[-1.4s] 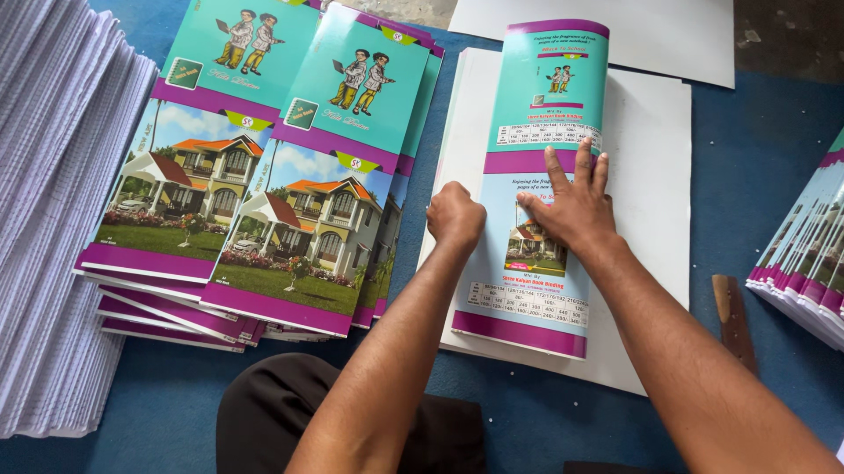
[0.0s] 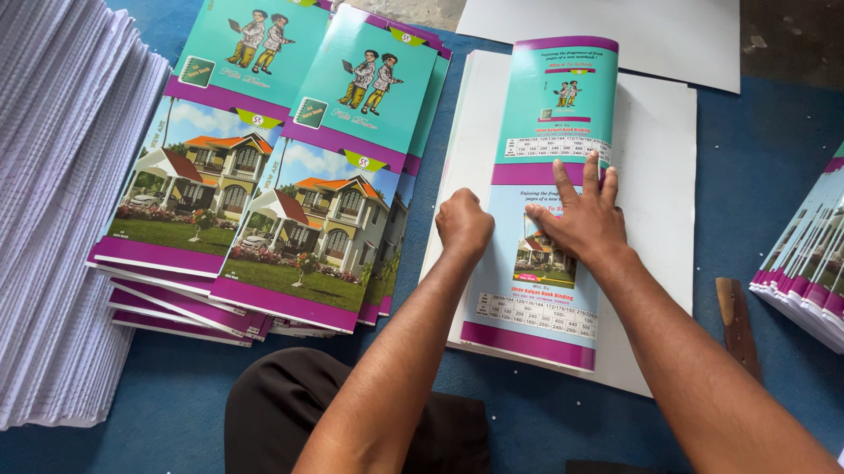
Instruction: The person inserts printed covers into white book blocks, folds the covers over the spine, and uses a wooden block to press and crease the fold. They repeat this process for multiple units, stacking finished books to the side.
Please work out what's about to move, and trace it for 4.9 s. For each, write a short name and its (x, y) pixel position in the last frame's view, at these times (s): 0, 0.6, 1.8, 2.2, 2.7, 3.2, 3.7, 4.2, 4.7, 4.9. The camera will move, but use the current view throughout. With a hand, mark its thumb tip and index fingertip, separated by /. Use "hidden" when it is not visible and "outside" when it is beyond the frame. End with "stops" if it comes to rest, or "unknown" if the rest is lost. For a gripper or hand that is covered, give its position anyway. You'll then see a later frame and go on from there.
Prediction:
dark brown wooden block: (737, 328) (737, 328) (737, 328) (737, 328) (748, 326) (690, 228) (614, 182) (604, 120) (606, 70) (604, 53)
left hand: (476, 216)/(476, 205) (492, 205)/(499, 189) (527, 253)/(554, 195) (530, 252)/(554, 196) (531, 256)/(557, 194) (532, 254)/(557, 192) (524, 251)/(553, 193) (525, 238)/(550, 196) stops
right hand: (526, 210)/(558, 163) (528, 211)/(557, 166) (539, 207)/(565, 169) (592, 218)/(599, 181) (719, 316)/(733, 318) (675, 247)/(667, 221) (613, 211)/(586, 185) (599, 158)/(584, 135) (606, 108)/(597, 84) (606, 91)/(604, 65)

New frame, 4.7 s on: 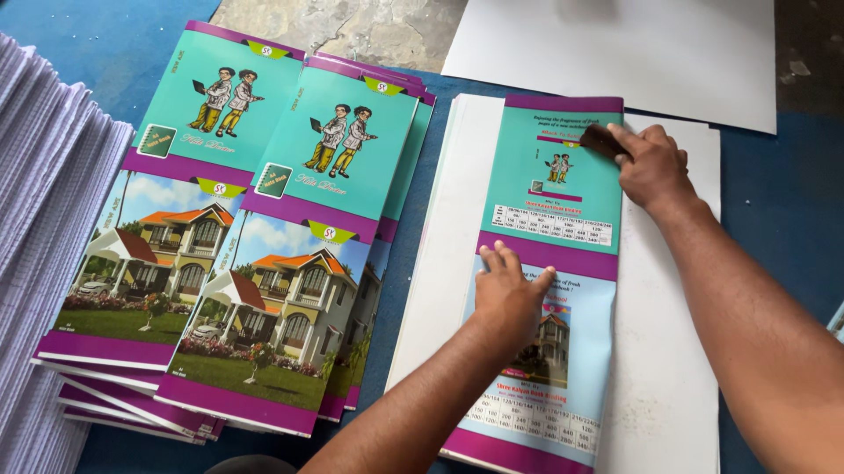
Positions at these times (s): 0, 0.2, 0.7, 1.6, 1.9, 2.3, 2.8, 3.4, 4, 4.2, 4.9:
dark brown wooden block: (611, 145) (606, 121) (602, 108) (628, 273) (630, 353) (634, 453) outside outside outside outside hidden
left hand: (526, 320)/(551, 267) (530, 317)/(550, 264) (523, 317)/(545, 260) (526, 328)/(555, 260) (528, 318)/(549, 260) (555, 269)/(520, 242) (529, 318)/(553, 257) (531, 329)/(555, 257) (566, 328)/(563, 299) (639, 383)/(594, 301) (589, 362)/(578, 304)
right hand: (621, 159)/(610, 132) (621, 139)/(618, 108) (618, 134)/(615, 103) (618, 251)/(600, 218) (616, 301)/(598, 267) (624, 359)/(600, 321) (621, 432)/(583, 394) outside/(570, 449) (634, 468)/(600, 422) (709, 434)/(695, 401) (707, 421)/(749, 405)

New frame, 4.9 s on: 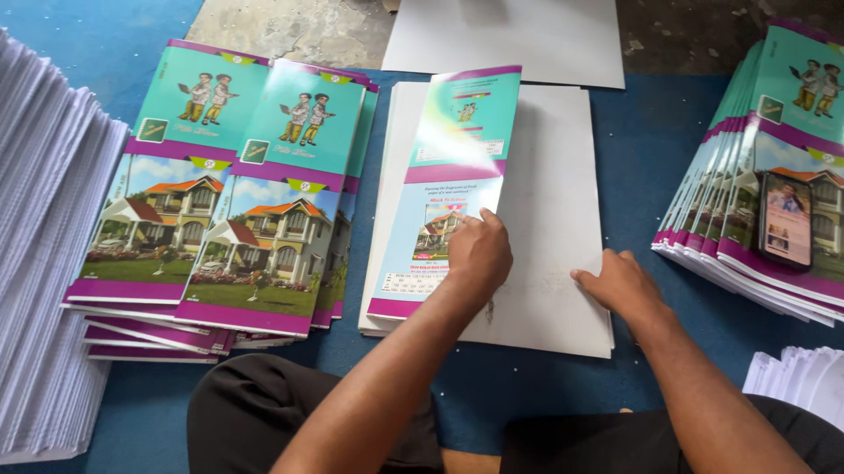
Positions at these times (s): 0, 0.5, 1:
teal and purple printed notebook cover: (448, 188) (396, 150) (300, 175)
left hand: (492, 243)/(480, 205) (370, 178)/(363, 155) (228, 206)/(231, 171)

